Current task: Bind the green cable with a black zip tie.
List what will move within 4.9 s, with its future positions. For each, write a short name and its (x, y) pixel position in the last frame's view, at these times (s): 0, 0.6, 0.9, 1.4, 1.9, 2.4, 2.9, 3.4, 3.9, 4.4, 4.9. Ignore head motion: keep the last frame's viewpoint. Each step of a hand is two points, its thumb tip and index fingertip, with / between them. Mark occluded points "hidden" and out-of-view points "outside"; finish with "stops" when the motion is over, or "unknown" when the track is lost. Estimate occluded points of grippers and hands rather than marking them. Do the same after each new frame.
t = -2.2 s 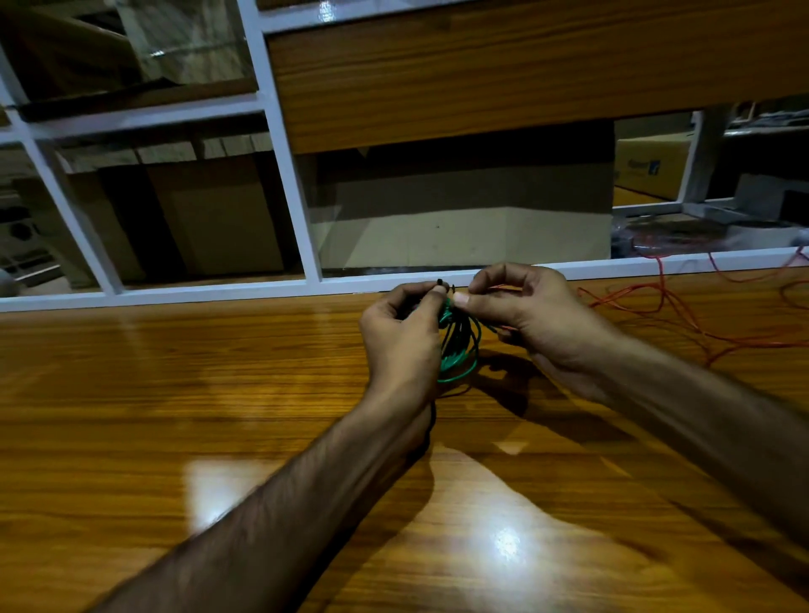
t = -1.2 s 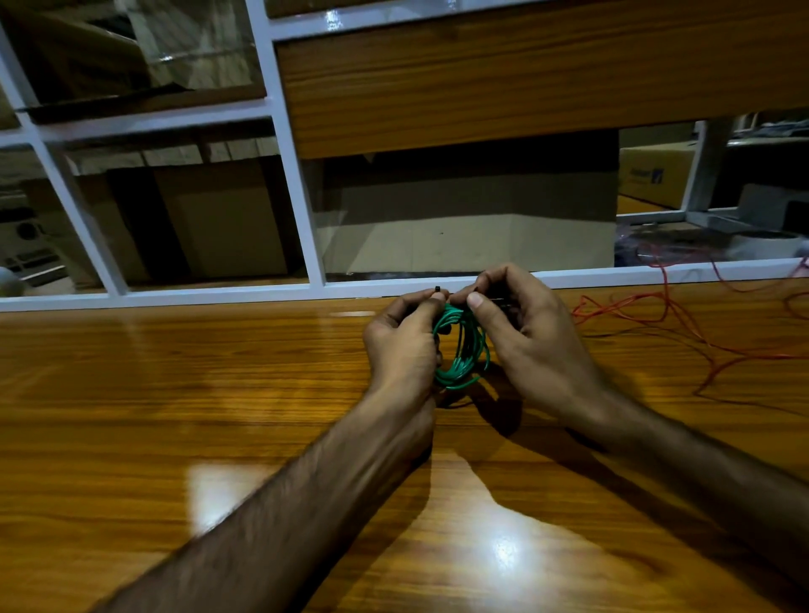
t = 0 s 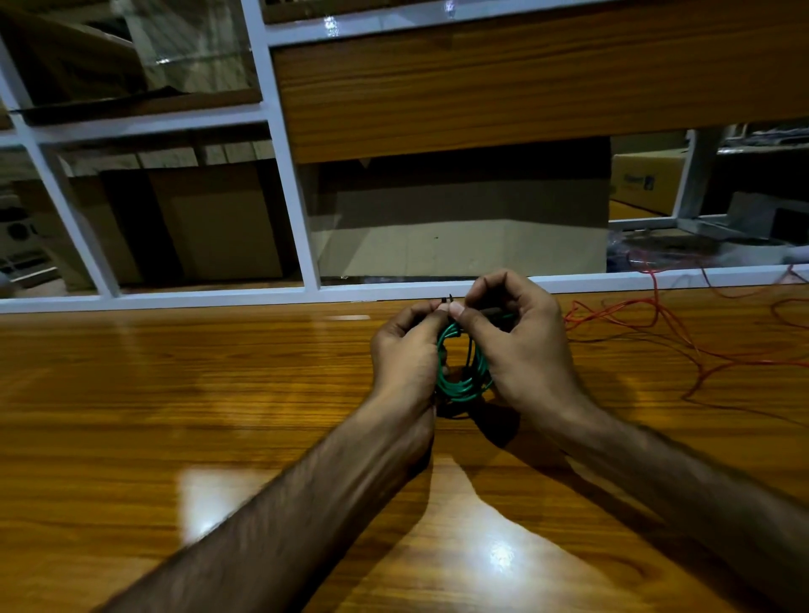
coiled green cable: (461, 364) (456, 366) (452, 359) (449, 364) (444, 363) (450, 365) (458, 356) (454, 347) (460, 342) stops
black zip tie: (449, 303) (442, 312) (433, 309) (429, 315) (426, 314) (452, 314) (460, 304) (461, 294) stops
left hand: (451, 311)/(456, 309) (442, 315)/(443, 309) (439, 311)/(437, 307) (434, 319)/(433, 314) (432, 315)/(428, 310) (446, 321)/(443, 315) (450, 317)/(454, 311) (449, 303)/(456, 304) (453, 299)/(464, 295) stops
right hand: (452, 305)/(465, 301) (453, 315)/(450, 306) (477, 309)/(467, 317) (463, 330)/(437, 314) (433, 343)/(432, 334) (444, 320)/(449, 329) (458, 312)/(465, 305) (463, 302)/(466, 285) (470, 298)/(466, 289) stops

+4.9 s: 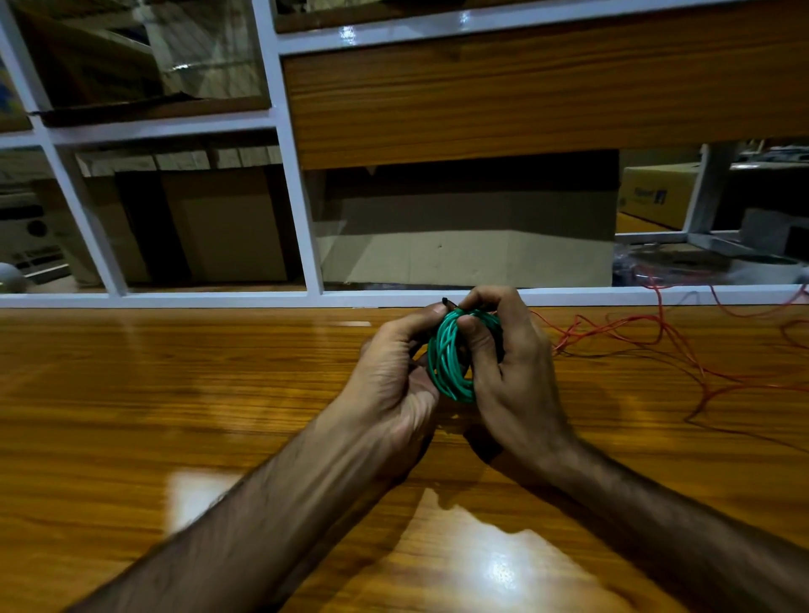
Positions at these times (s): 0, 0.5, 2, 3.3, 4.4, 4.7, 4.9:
coiled green cable: (455, 356) (455, 359) (455, 360) (436, 388) (439, 391) stops
black zip tie: (451, 305) (451, 307) (449, 311) (427, 334) (444, 332) (442, 335) (441, 339)
left hand: (452, 314)/(462, 312) (452, 318)/(461, 315) (442, 321)/(455, 314) (422, 319)/(428, 329) (421, 324)/(428, 330) (426, 319)/(437, 326) (428, 318)/(437, 327)
right hand: (465, 312)/(462, 305) (464, 314)/(459, 306) (460, 321)/(461, 313) (427, 352)/(423, 327) (442, 344)/(440, 348) (454, 333)/(441, 337) (454, 330)/(437, 325)

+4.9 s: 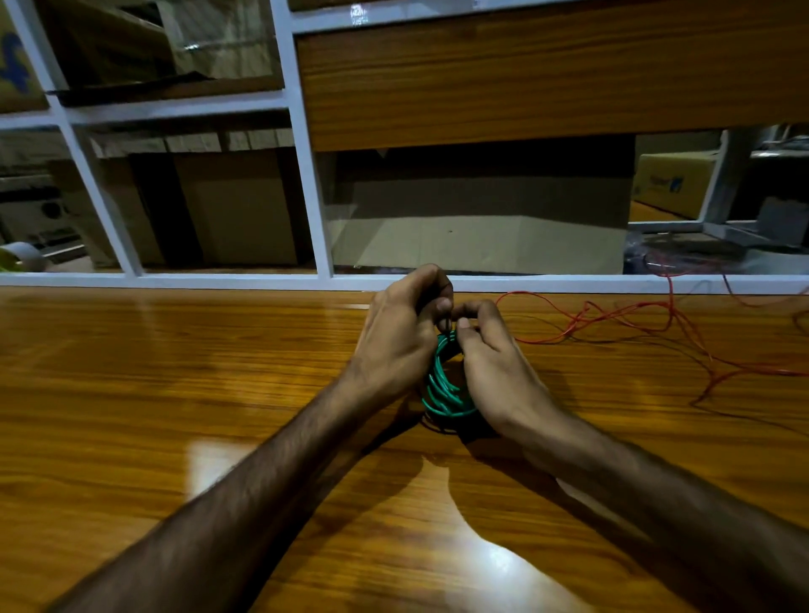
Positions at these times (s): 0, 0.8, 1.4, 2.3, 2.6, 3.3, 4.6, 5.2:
coiled green cable: (446, 375) (447, 379) (461, 364) (457, 361) (458, 363) (456, 367) (448, 356) (458, 325)
black zip tie: (451, 320) (460, 314) (469, 313) (472, 316) (473, 317) (470, 316) (470, 311) (487, 287)
left hand: (438, 299)/(447, 307) (442, 312)/(445, 321) (462, 326)/(467, 322) (459, 326)/(463, 322) (461, 327)/(466, 324) (463, 330)/(465, 325) (447, 316)/(451, 319) (424, 310)/(449, 299)
right hand: (464, 311)/(447, 306) (461, 334)/(443, 327) (479, 324)/(464, 314) (470, 312)/(470, 323) (473, 311)/(473, 319) (466, 306)/(466, 318) (461, 341)/(465, 325) (477, 311)/(484, 300)

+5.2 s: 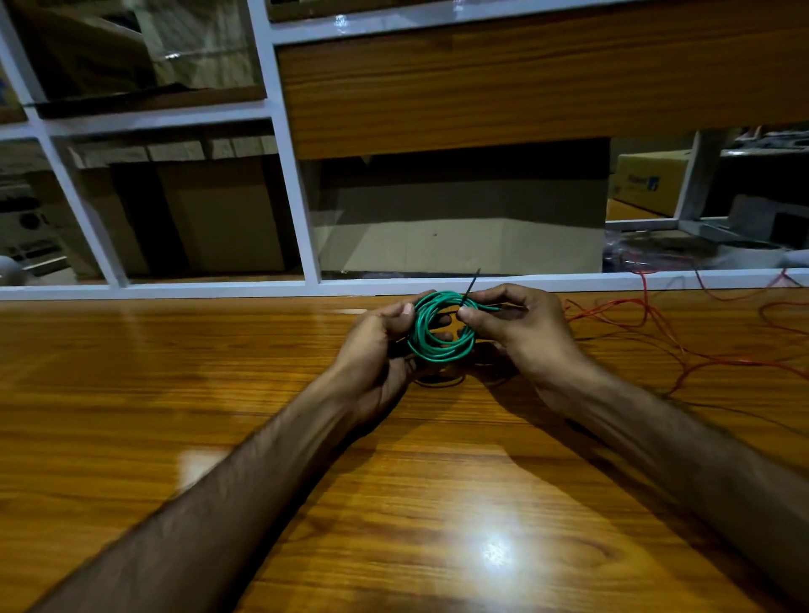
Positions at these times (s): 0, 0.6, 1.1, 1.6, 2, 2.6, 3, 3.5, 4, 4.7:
coiled green cable: (442, 327) (451, 319) (452, 336) (411, 320) (382, 303) (387, 302) (387, 301) (382, 304) (387, 305) (388, 306)
black zip tie: (469, 289) (482, 284) (476, 297) (433, 288) (393, 272) (399, 282) (395, 281) (396, 285) stops
left hand: (409, 314)/(433, 302) (416, 337)/(437, 303) (418, 333)/(436, 325) (374, 332)/(404, 318) (346, 318)/(341, 307) (350, 326)/(350, 314) (351, 325)/(353, 314) (348, 324)/(342, 296) (368, 322)/(372, 304) (375, 319)/(368, 310)
right hand: (461, 313)/(467, 303) (472, 305)/(477, 296) (469, 318)/(475, 308) (423, 303)/(435, 301) (387, 288)/(395, 287) (396, 284)/(409, 291) (390, 276)/(408, 286) (377, 292)/(398, 293) (386, 302)/(401, 285) (391, 314)/(402, 292)

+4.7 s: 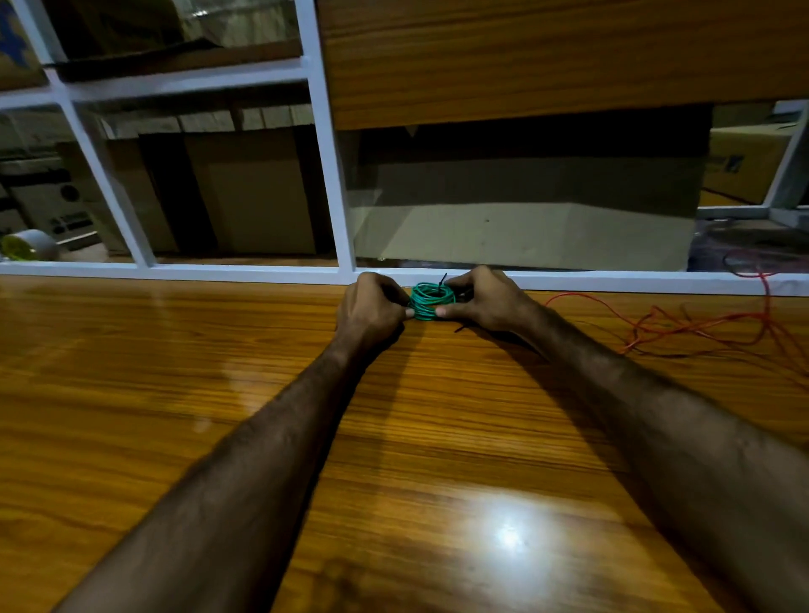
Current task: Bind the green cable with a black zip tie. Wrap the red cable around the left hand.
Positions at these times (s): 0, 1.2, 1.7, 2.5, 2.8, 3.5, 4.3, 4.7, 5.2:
long red cable: (720, 324) (720, 324) (720, 324) (720, 324) (720, 324) (720, 324) outside outside outside
left hand: (416, 315)/(408, 305) (409, 306)/(422, 285) (401, 306)/(407, 270) (444, 358)/(456, 328) (532, 433)/(549, 398) outside outside outside outside
right hand: (435, 312)/(447, 285) (437, 307)/(447, 291) (449, 298)/(455, 273) (571, 351)/(556, 329) (714, 422)/(689, 393) outside outside outside (779, 610)/(730, 550)

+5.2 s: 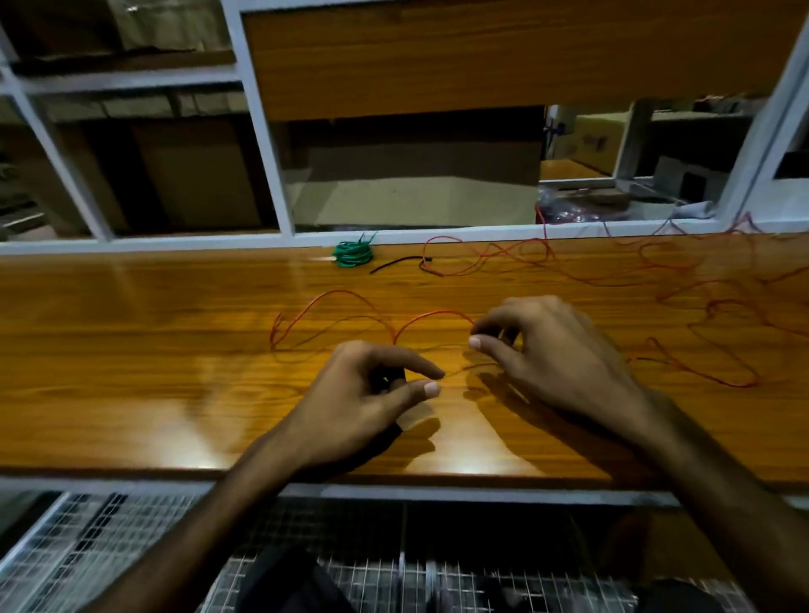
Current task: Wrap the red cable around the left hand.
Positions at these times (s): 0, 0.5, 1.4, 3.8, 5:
long red cable: (594, 284) (474, 263) (542, 284) (535, 262) (535, 252)
left hand: (436, 382)/(441, 375) (296, 332)/(286, 302) (394, 314)/(399, 327) (387, 288)/(402, 217) (399, 351)/(462, 315)
right hand: (469, 339)/(468, 332) (393, 325)/(391, 305) (417, 292)/(404, 271) (405, 290)/(402, 295) (389, 264)/(389, 275)

